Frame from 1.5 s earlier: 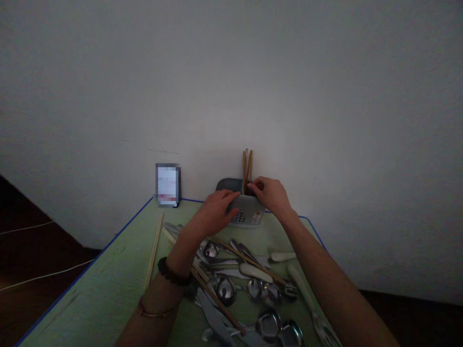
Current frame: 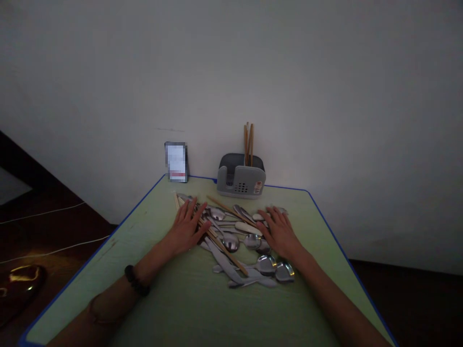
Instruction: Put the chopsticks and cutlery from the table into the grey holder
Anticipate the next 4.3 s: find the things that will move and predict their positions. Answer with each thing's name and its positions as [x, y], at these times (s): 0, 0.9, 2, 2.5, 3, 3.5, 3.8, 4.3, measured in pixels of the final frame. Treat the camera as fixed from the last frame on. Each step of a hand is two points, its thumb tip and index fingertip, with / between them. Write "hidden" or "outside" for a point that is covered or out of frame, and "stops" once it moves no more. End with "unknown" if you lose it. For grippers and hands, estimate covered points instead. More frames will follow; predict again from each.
brown wooden chopstick: [224, 251] [226, 255] [225, 259] [221, 262] [218, 257] [215, 247] [212, 245] [221, 246]
pale wrapped chopsticks: [178, 211] [174, 219] [170, 221] [170, 221] [168, 222] [168, 229] [165, 225] [165, 225]
steel table knife: [223, 262] [225, 264] [221, 265] [217, 267] [217, 264] [213, 253] [222, 257] [238, 264]
steel spoon: [230, 242] [230, 242] [232, 245] [234, 241] [234, 239] [237, 238] [239, 238] [242, 237]
square steel spoon: [284, 272] [282, 271] hidden hidden hidden [286, 262] hidden hidden
left hand: [209, 223]/[206, 204] [216, 235]/[218, 211] [217, 235]/[221, 212] [213, 233]/[218, 212] [209, 232]/[214, 209] [203, 231]/[208, 210] [196, 222]/[202, 208] [208, 222]/[213, 219]
right hand: [259, 222]/[258, 212] [248, 231]/[246, 213] [239, 240]/[240, 215] [241, 235]/[243, 212] [234, 250]/[233, 225] [223, 265]/[214, 243] [230, 255]/[222, 246] [245, 214]/[243, 211]

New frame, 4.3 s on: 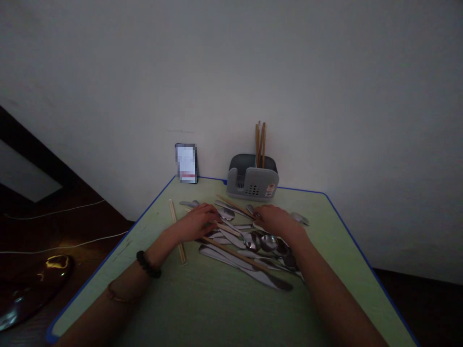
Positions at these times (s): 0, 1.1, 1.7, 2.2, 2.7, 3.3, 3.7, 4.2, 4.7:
brown wooden chopstick: [240, 212] [245, 211] [236, 189] [242, 175] [251, 197] [247, 194] [245, 196] [248, 191] [266, 175]
left hand: [218, 226]/[223, 223] [223, 217]/[228, 217] [235, 201]/[234, 203] [243, 173]/[243, 180] [252, 200]/[249, 210] [245, 201]/[241, 207] [240, 205]/[238, 209] [242, 203]/[240, 208] [245, 197]/[238, 196]
right hand: [257, 219]/[254, 215] [258, 219]/[257, 223] [259, 201]/[257, 211] [255, 199]/[250, 200] [260, 177]/[253, 178] [264, 171]/[259, 173] [263, 172]/[259, 174] [268, 168]/[263, 170] [271, 167]/[267, 169]

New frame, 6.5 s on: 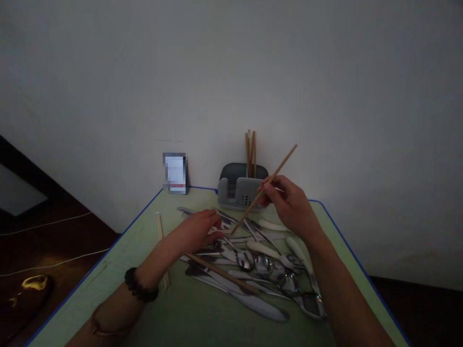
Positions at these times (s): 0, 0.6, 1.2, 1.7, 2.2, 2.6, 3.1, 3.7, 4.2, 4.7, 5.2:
brown wooden chopstick: [264, 189] [261, 197] [256, 202] [292, 142] [273, 132] [255, 162] [253, 161] stops
brown wooden chopstick: [221, 273] [229, 286] [226, 280] [226, 280] [226, 280] [226, 280] [226, 280] [226, 280] [222, 283] [226, 233] [232, 216]
steel table knife: [242, 299] [240, 317] [224, 320] stops
steel table knife: [217, 277] [222, 290] [214, 287] stops
left hand: [225, 231]/[221, 229] [226, 268]/[236, 238] [224, 255]/[229, 252] [233, 195]/[235, 179] [242, 199]/[247, 174] [243, 198]/[246, 175] [242, 199]/[245, 174] [224, 220]/[228, 214] [212, 281]/[216, 275] [223, 230]/[224, 234] [210, 212]/[209, 213]
right hand: [264, 183]/[262, 185] [259, 194]/[257, 195] [255, 197]/[252, 197] [288, 136]/[286, 140] [269, 126]/[268, 130] [252, 162]/[253, 165] [250, 163]/[254, 164] [254, 188]/[250, 185] [248, 225]/[246, 225] [241, 220]/[245, 235] [269, 218]/[273, 229]

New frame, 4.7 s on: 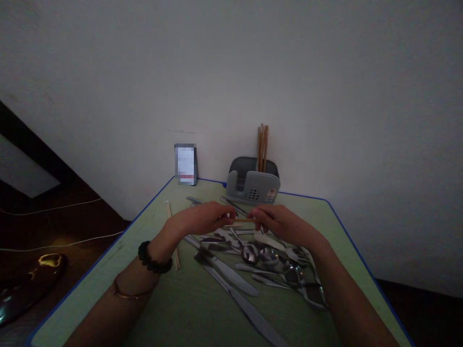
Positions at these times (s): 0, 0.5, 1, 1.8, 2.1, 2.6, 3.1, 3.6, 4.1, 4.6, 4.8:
brown wooden chopstick: [240, 221] [249, 205] [256, 207] [288, 179] [282, 182] [273, 183] [282, 182] [273, 185] [274, 185] [274, 186] [270, 188]
left hand: [232, 220]/[233, 224] [222, 202]/[220, 203] [233, 204]/[233, 202] [234, 204]/[239, 205] [228, 204]/[230, 207] [228, 209]/[221, 210] [232, 210]/[229, 215] [224, 211]/[218, 208] [224, 207]/[224, 209] [222, 209]/[224, 216] [223, 213]/[221, 216]
right hand: [251, 211]/[254, 226] [280, 211]/[282, 222] [267, 215]/[262, 220] [279, 181]/[279, 183] [285, 178]/[281, 178] [283, 178]/[280, 179] [289, 176]/[284, 178] [286, 178]/[283, 178] [283, 177]/[276, 181] [284, 177]/[276, 182] [281, 179]/[272, 183]

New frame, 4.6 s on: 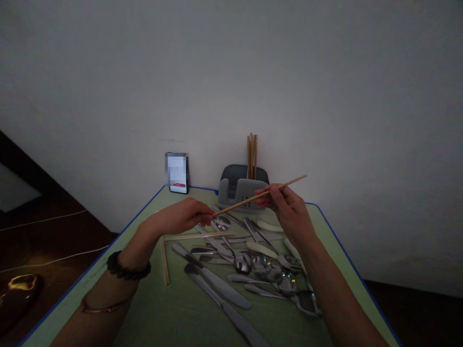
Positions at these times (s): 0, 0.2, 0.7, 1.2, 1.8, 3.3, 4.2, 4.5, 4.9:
brown wooden chopstick: [258, 196] [255, 197] [258, 196] [257, 196] [259, 194] [272, 155] [266, 164] [270, 164] [276, 167]
left hand: [212, 218]/[215, 225] [213, 222]/[212, 225] [216, 223]/[215, 227] [217, 219]/[217, 223] [221, 222]/[213, 222] [254, 163]/[249, 162] stops
right hand: [271, 185]/[264, 190] [269, 187]/[260, 191] [263, 189]/[258, 194] [264, 189]/[258, 193] [265, 189]/[260, 190] [271, 151]/[268, 154] [263, 164]/[263, 164] [267, 165]/[268, 167] [275, 167]/[281, 166]

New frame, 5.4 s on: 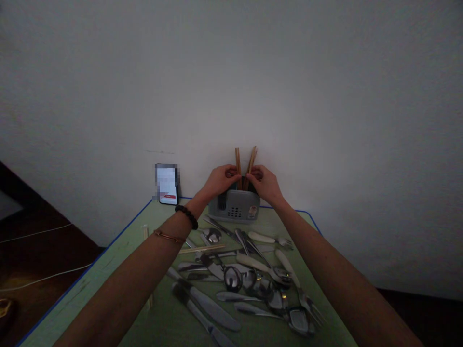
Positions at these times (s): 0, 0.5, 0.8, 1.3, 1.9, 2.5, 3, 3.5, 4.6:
brown wooden chopstick: [250, 173] [247, 173] [246, 173] [244, 172] [244, 174] [245, 175] [244, 175] [240, 175] [240, 175]
pale wrapped chopsticks: [192, 250] [192, 250] [192, 250] [192, 250] [192, 250] [192, 250] [192, 250] [192, 250] [213, 237]
left hand: [241, 176]/[239, 171] [239, 173]/[240, 170] [240, 174]/[241, 170] [243, 171]/[242, 166] [243, 169]/[241, 169] [244, 174]/[239, 172] [243, 173]/[237, 177] [233, 175]/[232, 175] [199, 241]/[203, 241]
right hand: [247, 174]/[249, 170] [244, 173]/[245, 170] [243, 175]/[241, 171] [243, 174]/[241, 171] [245, 180]/[242, 176] [247, 179]/[247, 178] [245, 178]/[244, 177] [248, 176]/[247, 175] [247, 226]/[248, 224]

